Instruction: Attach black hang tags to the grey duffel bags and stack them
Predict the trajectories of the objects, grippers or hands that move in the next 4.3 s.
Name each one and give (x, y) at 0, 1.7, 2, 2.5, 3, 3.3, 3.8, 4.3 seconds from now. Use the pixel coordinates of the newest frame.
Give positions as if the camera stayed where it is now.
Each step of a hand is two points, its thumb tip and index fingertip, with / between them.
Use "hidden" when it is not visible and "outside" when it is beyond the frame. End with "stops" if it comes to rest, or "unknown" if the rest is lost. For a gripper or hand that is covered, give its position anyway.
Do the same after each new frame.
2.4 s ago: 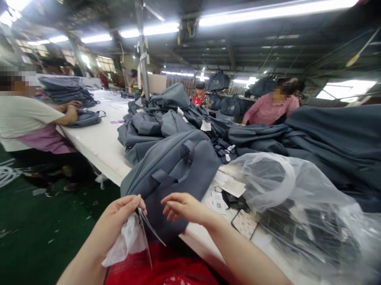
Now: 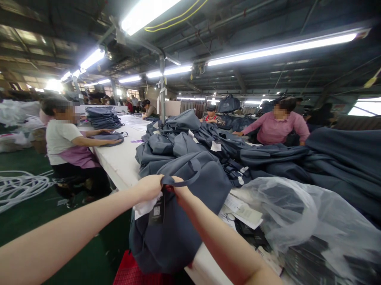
grey duffel bag: (179, 210) (183, 203) (182, 203) (176, 209) (180, 206) (179, 207) (199, 198) (174, 92)
black and white hang tags: (157, 209) (174, 207) (170, 214) (176, 208) (155, 219) stops
crumpled white cloth: (145, 207) (156, 201) (150, 217) (137, 200) (85, 255) (115, 258) (133, 200) (154, 136)
left hand: (161, 186)/(166, 183) (166, 189)/(165, 196) (159, 194)/(159, 200) (142, 180)/(145, 184) (103, 222)/(103, 224) (127, 225)/(127, 227) unknown
right hand: (168, 178)/(167, 182) (156, 271)/(153, 232) (190, 209)/(185, 204) (174, 211)/(176, 214) (213, 225)/(215, 228) (199, 227)/(201, 233) (230, 225)/(228, 222) (193, 98)/(189, 94)

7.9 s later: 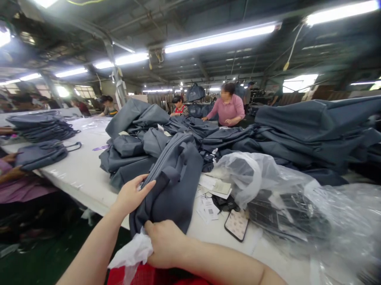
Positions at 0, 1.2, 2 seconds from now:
grey duffel bag: (170, 186) (168, 199) (173, 193)
crumpled white cloth: (132, 253) (193, 184) (189, 188)
left hand: (155, 181)/(151, 177) (168, 172)/(168, 164) (166, 186)/(166, 192)
right hand: (141, 255)/(146, 237) (202, 183)/(185, 171) (197, 179)/(187, 177)

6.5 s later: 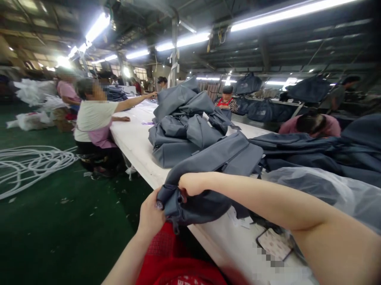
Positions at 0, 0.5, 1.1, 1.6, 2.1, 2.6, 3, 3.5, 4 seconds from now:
grey duffel bag: (211, 178) (212, 176) (209, 175) (210, 177) (215, 175) (211, 183) (208, 187) (210, 184) (212, 188)
small lighter: (160, 205) (157, 204) (146, 227) (150, 236) (152, 240) (167, 201) (176, 176) (177, 163) hidden
left hand: (169, 203)/(166, 187) (169, 201)/(165, 201) (149, 197)/(153, 199) (161, 224)/(161, 229) (161, 231)/(161, 235) (173, 203)/(174, 192) (182, 169)/(182, 169) (190, 163)/(188, 159) (217, 177)/(223, 170)
right hand: (186, 195)/(185, 202) (180, 192)/(178, 194) (160, 207)/(163, 207) (160, 209)/(163, 210) (162, 226)/(166, 225) (183, 215)/(184, 209) (196, 192)/(194, 188) (208, 185)/(206, 182) (244, 170)/(241, 167)

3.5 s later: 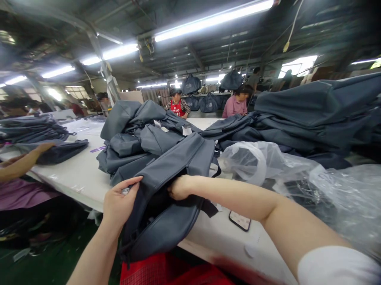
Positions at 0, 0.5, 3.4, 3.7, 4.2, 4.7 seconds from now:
grey duffel bag: (170, 194) (170, 199) (167, 206) (168, 203) (172, 201) (176, 200)
small lighter: (126, 191) hidden hidden (72, 267) outside outside
left hand: (139, 183)/(140, 179) (172, 185)/(176, 175) outside/(112, 278) (94, 249)/(93, 234) unknown
right hand: (170, 195)/(169, 192) (193, 167)/(190, 165) (187, 171)/(191, 169) (196, 180)/(197, 180) outside (174, 249)/(176, 262)

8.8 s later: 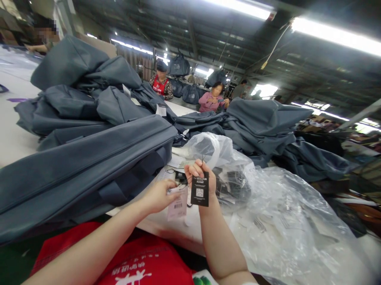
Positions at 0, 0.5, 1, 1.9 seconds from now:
black hang tag: (200, 188) (178, 207) (171, 211) (165, 196)
white barcode tag: (177, 203) (161, 214) (156, 220) (160, 199)
left hand: (179, 194)/(178, 193) (173, 196)/(173, 193) (170, 202)/(170, 197) (160, 210)/(165, 191)
right hand: (200, 163)/(200, 167) (179, 176)/(179, 179) (177, 179)/(175, 181) (172, 178)/(172, 182)

